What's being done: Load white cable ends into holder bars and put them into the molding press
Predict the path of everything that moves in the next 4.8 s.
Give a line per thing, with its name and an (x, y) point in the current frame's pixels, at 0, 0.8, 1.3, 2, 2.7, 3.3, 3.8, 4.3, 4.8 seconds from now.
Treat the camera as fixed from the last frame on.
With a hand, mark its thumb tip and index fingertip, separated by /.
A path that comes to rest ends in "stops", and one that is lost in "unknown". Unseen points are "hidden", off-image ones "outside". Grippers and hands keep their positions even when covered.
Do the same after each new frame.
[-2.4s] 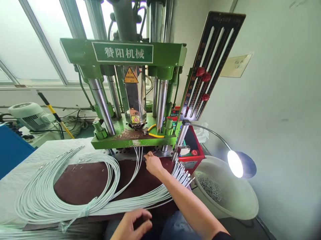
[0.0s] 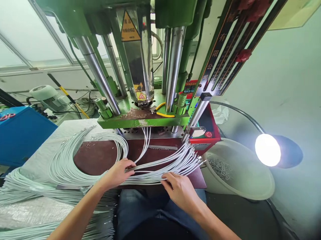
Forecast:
metal holder bar: (164, 147) (164, 147) (164, 147) (164, 147) (164, 147) (164, 147) (160, 147) (182, 159) (183, 164)
bunch of white cables with bare metal plugs: (143, 166) (169, 157) (187, 190) (182, 161) (188, 190) (184, 197) (172, 196) (175, 195) (178, 197)
left hand: (134, 173)/(136, 171) (168, 168)/(160, 174) unknown
right hand: (163, 181)/(161, 184) (168, 175)/(172, 165) (186, 168)/(172, 173) (199, 161)/(189, 171) (187, 164)/(176, 166) (176, 175)/(167, 168) (159, 150)/(161, 146) (184, 166)/(180, 162) (185, 165)/(176, 159)

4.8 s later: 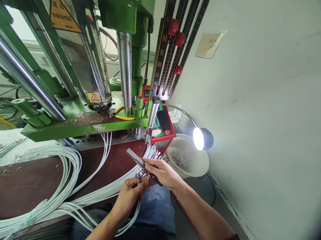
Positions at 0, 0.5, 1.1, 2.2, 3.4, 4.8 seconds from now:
left hand: (151, 181)/(148, 192) (150, 179)/(147, 191) (146, 180)/(145, 183) (147, 178)/(144, 187) (134, 167)/(135, 168) (140, 170)/(139, 174)

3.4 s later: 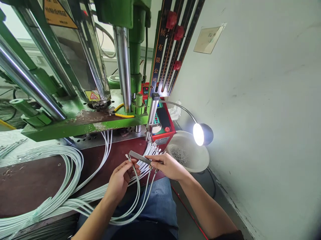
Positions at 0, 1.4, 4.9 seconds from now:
metal holder bar: (143, 159) (142, 160) (130, 153)
bunch of white cables with bare metal plugs: (142, 190) (142, 191) (137, 170)
left hand: (135, 164)/(136, 164) (141, 167)/(141, 171) (108, 146)/(115, 145)
right hand: (150, 164)/(144, 159) (148, 164)/(141, 159) (121, 122)/(119, 129)

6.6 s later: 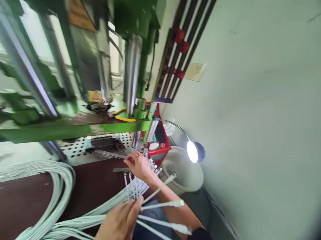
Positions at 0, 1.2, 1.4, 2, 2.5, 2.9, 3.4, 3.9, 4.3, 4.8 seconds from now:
bunch of white cables with molded plugs: hidden (156, 203) (156, 201) (153, 196) stops
right hand: (124, 161)/(126, 160) (131, 162)/(132, 161) (143, 165)/(143, 165) (171, 179)/(166, 187) (168, 180)/(164, 193) (165, 188)/(166, 196) (167, 186)/(164, 192) (169, 182)/(163, 190) (167, 187)/(164, 193) (167, 194)/(163, 193)

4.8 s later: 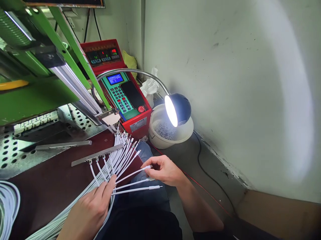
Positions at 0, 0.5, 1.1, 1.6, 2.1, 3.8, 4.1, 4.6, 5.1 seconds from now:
metal holder bar: (98, 155) (98, 155) (98, 155) (98, 155) (98, 155) (98, 155) (99, 156) (95, 155) (82, 158)
bunch of white cables with bare metal plugs: (102, 173) (102, 173) (102, 173) (102, 173) (102, 173) (102, 173) (109, 188) (107, 187) (95, 194)
left hand: (101, 196)/(117, 177) (102, 195)/(119, 177) (103, 195)/(118, 179) (105, 195)/(118, 178) (103, 195)/(118, 177) outside (100, 213)/outside (100, 190)/(115, 197) (80, 228)/(101, 236)
right hand: (145, 173)/(141, 173) (146, 174)/(141, 174) (146, 172)/(141, 174) (147, 175)/(142, 175) (147, 170)/(141, 172) (118, 161)/(124, 164) (100, 159)/(98, 155) (97, 159)/(94, 158) (84, 162)/(82, 161)

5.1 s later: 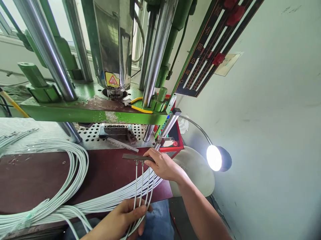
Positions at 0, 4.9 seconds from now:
bunch of white cables with bare metal plugs: (142, 190) (110, 169)
left hand: (147, 204)/(146, 226) (119, 134)/(122, 131)

